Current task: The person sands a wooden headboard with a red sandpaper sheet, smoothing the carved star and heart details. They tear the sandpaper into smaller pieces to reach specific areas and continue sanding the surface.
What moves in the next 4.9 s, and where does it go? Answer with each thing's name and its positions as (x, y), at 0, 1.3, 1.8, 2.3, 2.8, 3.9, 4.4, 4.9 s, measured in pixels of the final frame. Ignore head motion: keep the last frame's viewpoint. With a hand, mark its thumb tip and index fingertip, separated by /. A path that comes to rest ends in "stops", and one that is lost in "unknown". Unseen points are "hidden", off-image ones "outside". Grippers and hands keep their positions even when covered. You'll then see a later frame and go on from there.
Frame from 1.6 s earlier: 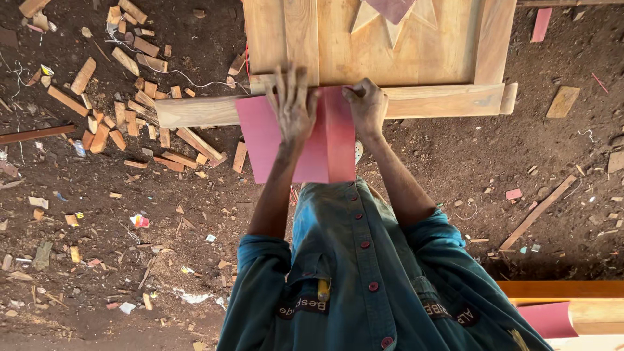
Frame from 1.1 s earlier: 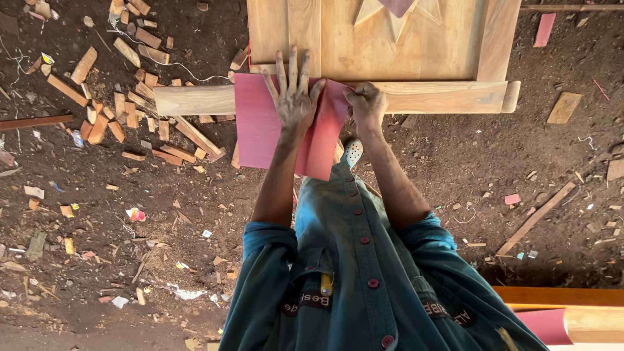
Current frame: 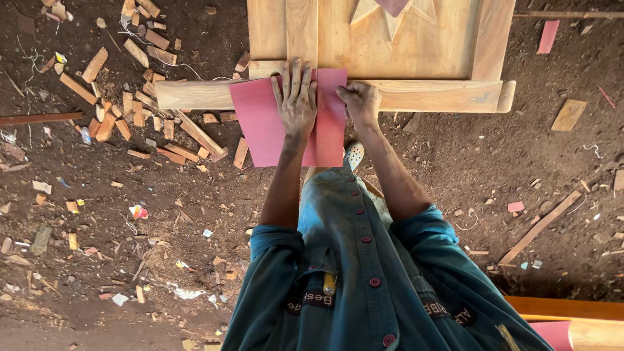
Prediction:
large red sandpaper sheet: (275, 120) (274, 84) (274, 86) (273, 85) (274, 87) (339, 52) (451, 42) (451, 42)
red sandpaper strip: (331, 118) (336, 91) (337, 82) (351, 82) (461, 128) (492, 193) (527, 140) (538, 121)
left hand: (313, 81)/(306, 62) (318, 75)/(309, 51) (318, 71)/(307, 48) (324, 75)/(300, 49) (326, 77)/(294, 47) (352, 55)/(363, 18) (461, 79)/(466, 64) (527, 117)/(552, 94)
right hand: (339, 88)/(340, 93) (343, 89)/(344, 94) (340, 100)/(344, 100) (349, 104)/(352, 113) (441, 146)/(440, 149) (483, 205)/(520, 194) (523, 167)/(553, 135) (531, 144)/(518, 105)

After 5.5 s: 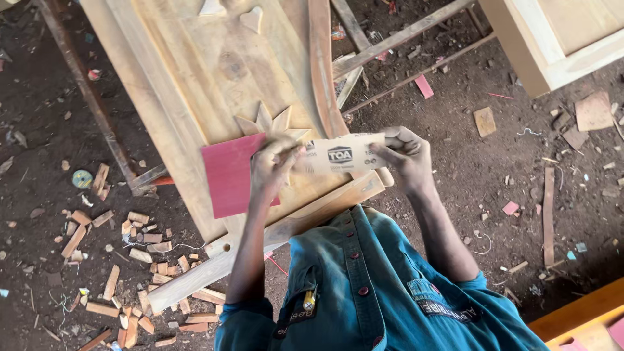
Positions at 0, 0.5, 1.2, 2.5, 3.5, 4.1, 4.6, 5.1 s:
red sandpaper strip: (339, 155) (351, 152) hidden (351, 164) (344, 161) (352, 159) (359, 159) (353, 169)
left hand: (305, 151)/(299, 142) (349, 160)/(345, 144) (355, 163)/(350, 156) (348, 166)/(344, 163) (338, 160)/(333, 156) (342, 161)/(339, 159) (346, 166)/(344, 161) (341, 163)/(338, 160)
right hand: (375, 148)/(376, 136) (365, 155)/(362, 145) (361, 158)/(370, 135) (353, 156)/(367, 126) (347, 153)/(366, 125) (345, 162)/(353, 141) (349, 161)/(357, 139) (349, 158)/(361, 132)

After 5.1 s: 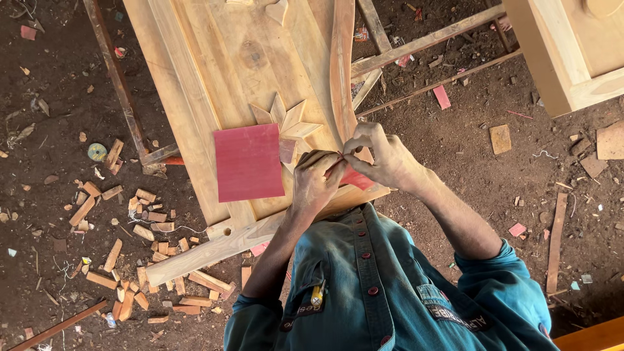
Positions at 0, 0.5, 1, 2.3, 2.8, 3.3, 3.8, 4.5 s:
red sandpaper strip: (352, 172) (352, 165) (350, 172) (349, 174) (349, 181) (349, 178) (348, 164) (334, 164)
left hand: (341, 164)/(338, 160) (343, 158)/(340, 155) (342, 161)/(341, 156) (343, 166)/(340, 163) (344, 171)/(343, 169) (345, 167)/(342, 164) (348, 166)/(343, 164) (345, 155)/(342, 145)
right hand: (348, 160)/(362, 135) (352, 153)/(370, 128) (354, 158)/(368, 138) (351, 163)/(365, 142) (352, 168)/(356, 144) (354, 165)/(363, 136) (353, 157)/(369, 135) (357, 151)/(379, 135)

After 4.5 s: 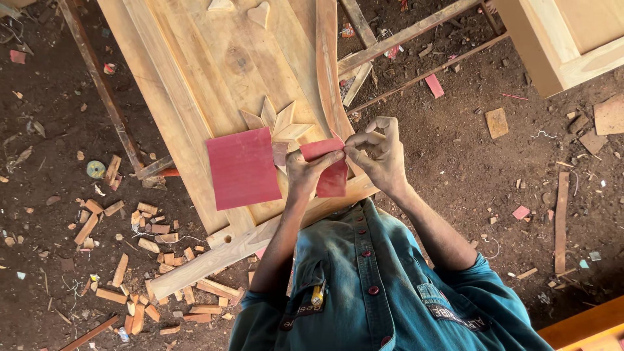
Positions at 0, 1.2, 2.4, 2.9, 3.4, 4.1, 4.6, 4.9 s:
red sandpaper strip: (329, 164) (339, 168) (340, 160) (332, 166) (328, 162) (332, 162) (330, 158) (339, 163)
left hand: (339, 154)/(335, 144) (345, 158)/(343, 151) (342, 155)/(334, 148) (341, 154)/(328, 143) (339, 156)/(321, 143) (343, 155)/(327, 144) (343, 159)/(330, 144) (344, 160)/(333, 146)

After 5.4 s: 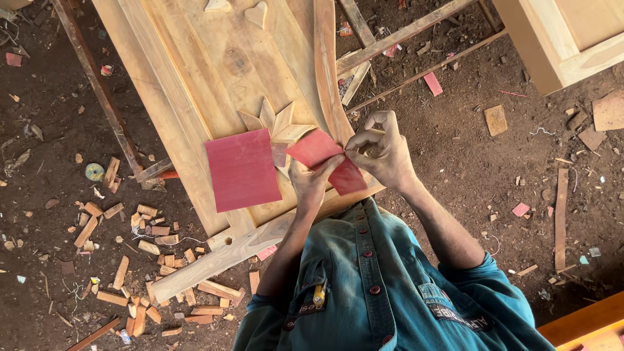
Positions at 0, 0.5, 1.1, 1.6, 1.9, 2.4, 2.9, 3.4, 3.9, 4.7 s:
red sandpaper strip: (330, 159) (339, 171) (323, 159) (332, 154) (322, 158) (324, 161) (325, 154) (323, 156) (344, 174) (319, 157)
left hand: (342, 157)/(325, 144) (345, 155)/(325, 135) (340, 155)/(318, 135) (341, 157)/(327, 142) (338, 156)/(312, 140) (338, 159)/(318, 143) (342, 159)/(321, 139) (340, 158)/(333, 150) (340, 160)/(338, 156) (338, 158)/(324, 149)

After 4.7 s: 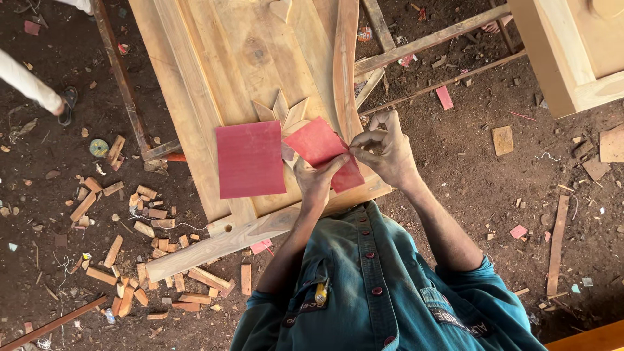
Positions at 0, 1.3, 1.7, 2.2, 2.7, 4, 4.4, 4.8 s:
red sandpaper strip: (327, 153) (327, 152) (339, 155) (326, 141) (336, 152) (319, 148) stops
left hand: (345, 156)/(332, 146) (346, 156)/(327, 143) (350, 149)/(336, 137) (341, 146)/(323, 130) (345, 145)/(339, 137) (339, 148)/(313, 137) (343, 149)/(308, 137) (345, 152)/(327, 143)

